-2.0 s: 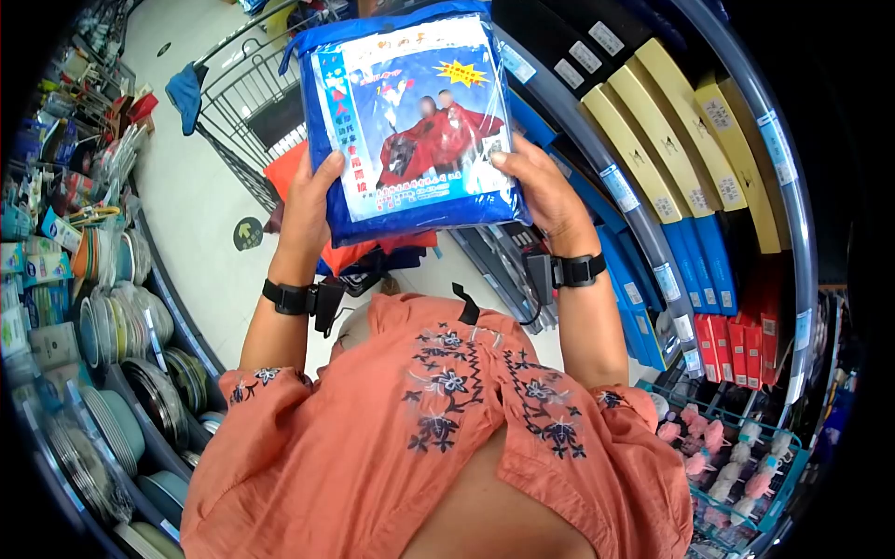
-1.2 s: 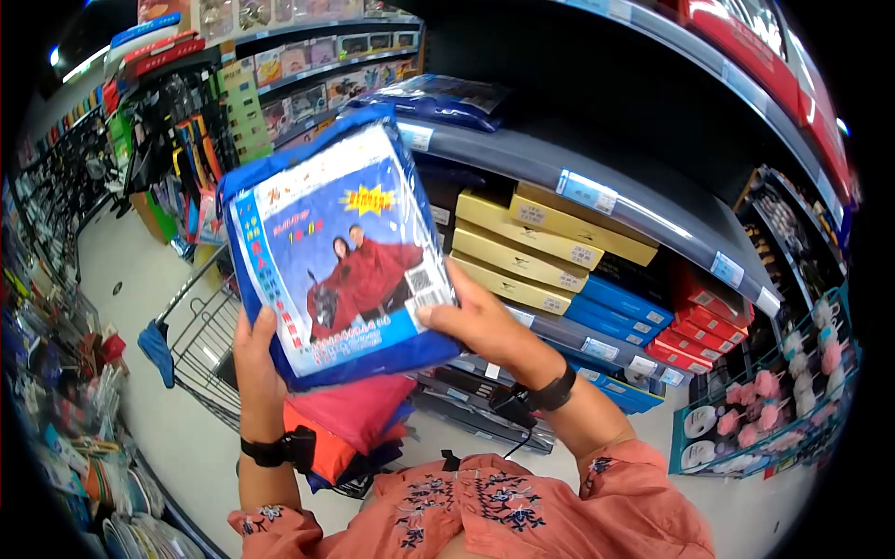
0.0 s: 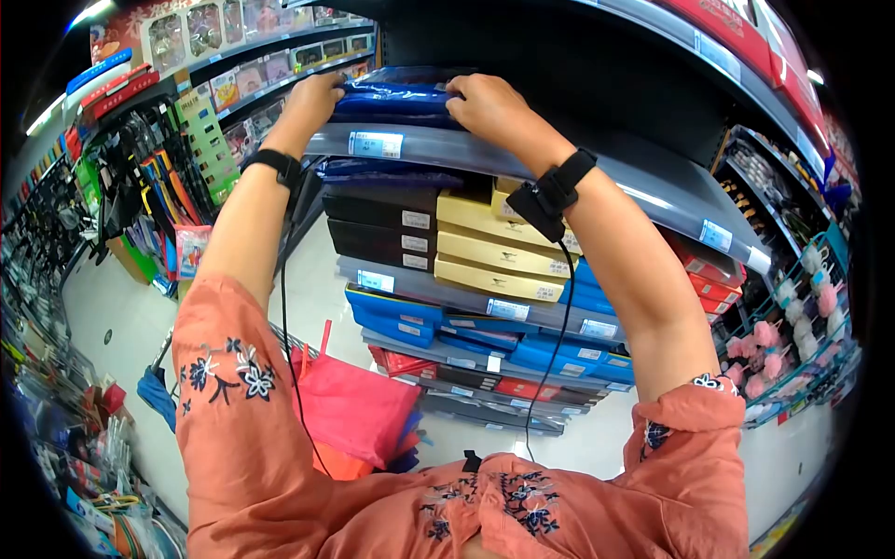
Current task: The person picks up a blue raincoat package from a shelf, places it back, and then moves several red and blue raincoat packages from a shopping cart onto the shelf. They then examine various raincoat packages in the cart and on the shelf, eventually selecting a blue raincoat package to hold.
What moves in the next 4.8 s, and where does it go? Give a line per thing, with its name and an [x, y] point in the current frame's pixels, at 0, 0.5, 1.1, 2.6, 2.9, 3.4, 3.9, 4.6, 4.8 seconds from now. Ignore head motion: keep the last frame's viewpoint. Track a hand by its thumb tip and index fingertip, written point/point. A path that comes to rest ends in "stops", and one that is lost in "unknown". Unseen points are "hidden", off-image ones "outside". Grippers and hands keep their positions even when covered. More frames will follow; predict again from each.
crimson pink raincoat package: [355, 408] [355, 408] [355, 408] [338, 409] [330, 407] [294, 394] [339, 440] [346, 441] [347, 441]
left hand: [341, 92]/[341, 81] [340, 66]/[342, 63] [284, 202]/[292, 196] [329, 417]/[333, 418] [319, 402]/[322, 400] [308, 396]/[313, 392] [300, 467]/[303, 471] [317, 463]/[317, 471] [318, 462]/[318, 471]
right hand: [454, 101]/[452, 90] [455, 78]/[454, 73] [404, 277]/[395, 257] [393, 412]/[397, 397] [374, 409]/[384, 390] [339, 400]/[324, 381] [383, 424]/[377, 424] [392, 427]/[388, 422] [392, 427]/[388, 422]

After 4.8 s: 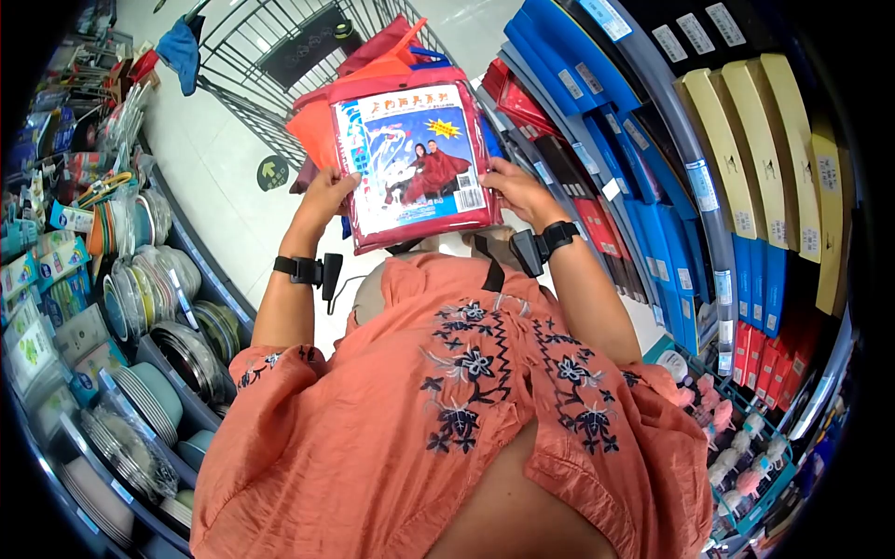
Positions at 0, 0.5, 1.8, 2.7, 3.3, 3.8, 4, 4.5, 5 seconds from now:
crimson pink raincoat package: [414, 162] [413, 163] [410, 165] [414, 168] [424, 159] [448, 129] [466, 94] hidden hidden
left hand: [359, 173]/[351, 182] [359, 174]/[353, 180] [353, 174]/[353, 183] [364, 200]/[359, 204] [369, 194]/[363, 198] [379, 198]/[368, 184] [366, 189]/[356, 175] outside unknown
right hand: [480, 177]/[475, 166] [479, 177]/[475, 168] [479, 180]/[479, 172] [487, 179]/[478, 180] [486, 177]/[479, 173] [531, 171]/[517, 153] [561, 168]/[546, 142] [842, 290]/[842, 205] unknown

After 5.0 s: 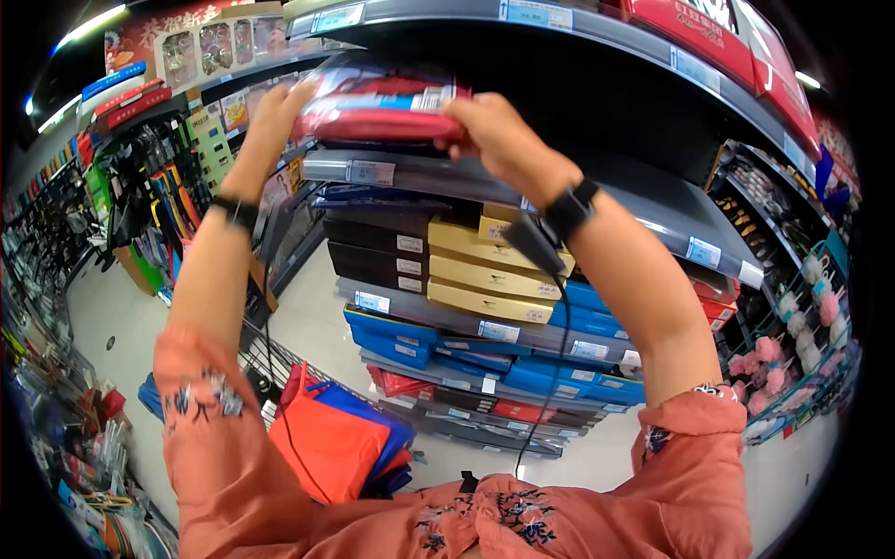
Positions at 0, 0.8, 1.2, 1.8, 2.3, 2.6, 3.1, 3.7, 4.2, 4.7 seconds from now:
orange-red raincoat package: [324, 444] [324, 444] [324, 444] [315, 451] [309, 451] [309, 445] [302, 445] [300, 431] [277, 422] [324, 453]
left hand: [310, 88]/[306, 104] [358, 115]/[352, 102] [278, 276]/[276, 264] [268, 501]/[270, 505] [301, 480]/[310, 490] [322, 482]/[328, 490] [325, 477]/[328, 483] [352, 478]/[349, 483] [300, 527]/[296, 526] [302, 493]/[311, 497]
right hand: [441, 100]/[435, 118] [439, 120]/[441, 109] [394, 302]/[387, 288] [369, 435]/[371, 428] [358, 445]/[359, 436] [346, 449]/[347, 443] [317, 460]/[334, 446] [320, 435]/[330, 429] [310, 383]/[305, 391] [368, 426]/[373, 433]

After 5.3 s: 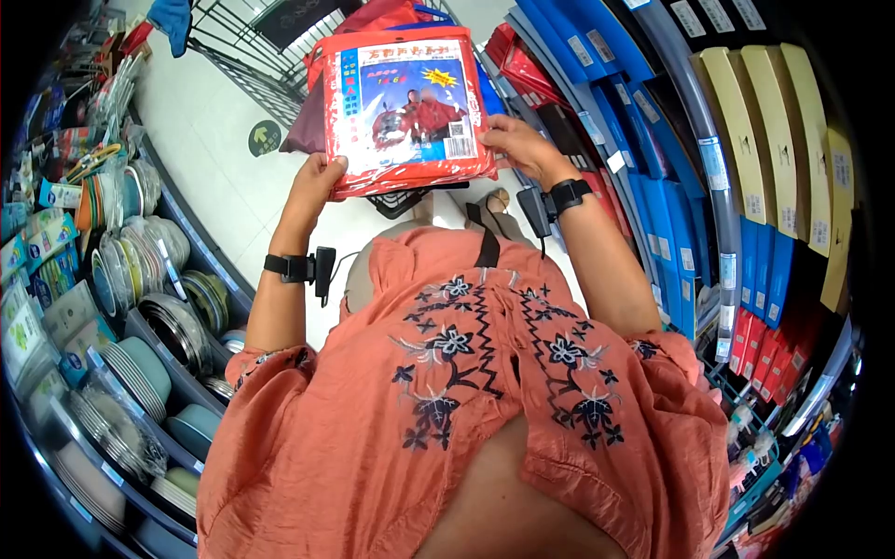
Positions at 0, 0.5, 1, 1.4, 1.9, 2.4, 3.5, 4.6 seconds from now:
orange-red raincoat package: [406, 113] [409, 110] [408, 110] [408, 111] [409, 109] [410, 106] [341, 69] [388, 90]
left hand: [345, 157]/[343, 165] [346, 157]/[344, 166] [344, 149]/[340, 152] [348, 144]/[338, 142] [351, 149]/[339, 143] [350, 143]/[329, 127] [311, 96]/[369, 91] [348, 130]/[352, 125]
right hand: [478, 135]/[475, 130] [479, 130]/[477, 125] [478, 131]/[476, 128] [471, 128]/[470, 124] [476, 129]/[472, 121] [478, 120]/[472, 112] [357, 139]/[353, 118] [525, 161]/[525, 145]

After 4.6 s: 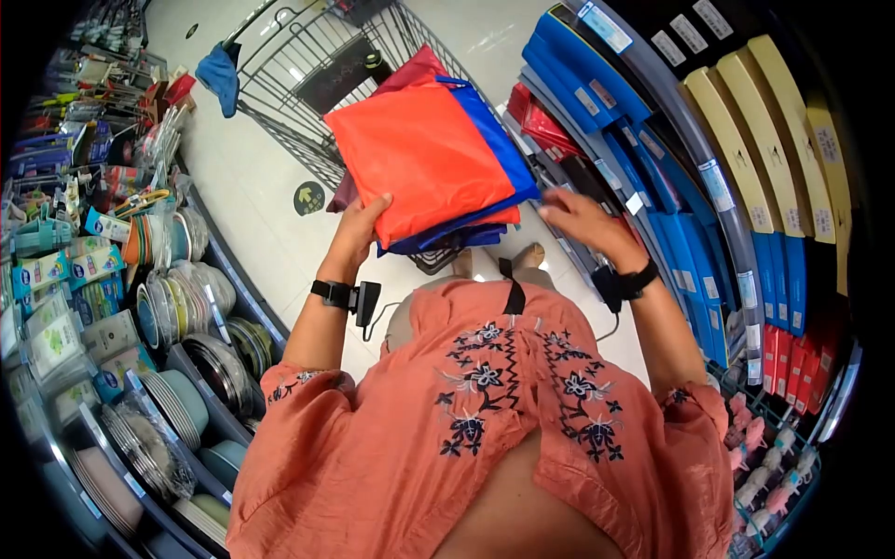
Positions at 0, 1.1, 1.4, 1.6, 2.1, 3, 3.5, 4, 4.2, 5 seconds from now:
orange-red raincoat package: [420, 157] [492, 104] [514, 67] [538, 18] hidden hidden hidden hidden hidden hidden
left hand: [387, 193]/[391, 188] [422, 136]/[446, 124] [405, 97]/[430, 80] [400, 68]/[413, 41] unknown
right hand: [542, 213]/[543, 198] [544, 111]/[533, 86] [598, 99]/[570, 73] [664, 101]/[620, 61] unknown

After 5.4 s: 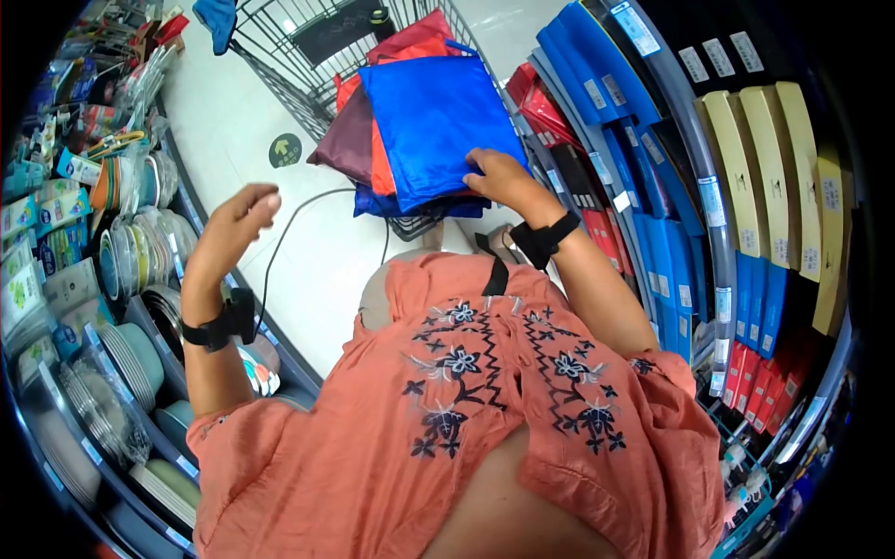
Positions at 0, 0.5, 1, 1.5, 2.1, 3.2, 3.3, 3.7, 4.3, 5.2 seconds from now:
blue raincoat package: [439, 129] [439, 129] [444, 125] [444, 122] [451, 119] [443, 130] [439, 136] [441, 138] [438, 138] [441, 148]
left hand: [273, 200]/[277, 198] [366, 153]/[370, 161] [409, 139]/[394, 163] [412, 136]/[404, 150] [431, 130]/[434, 136] [457, 152]/[453, 152] [428, 173]/[424, 167] [392, 163]/[395, 165] [370, 140]/[365, 138] [383, 165]/[371, 158]
right hand: [468, 178]/[470, 161] [471, 177]/[474, 162] [470, 181]/[474, 167] [464, 183]/[470, 166] [472, 179]/[479, 166] [494, 149]/[480, 145] [498, 169]/[485, 161] [497, 173]/[485, 164] [495, 167]/[485, 165] [503, 181]/[500, 173]

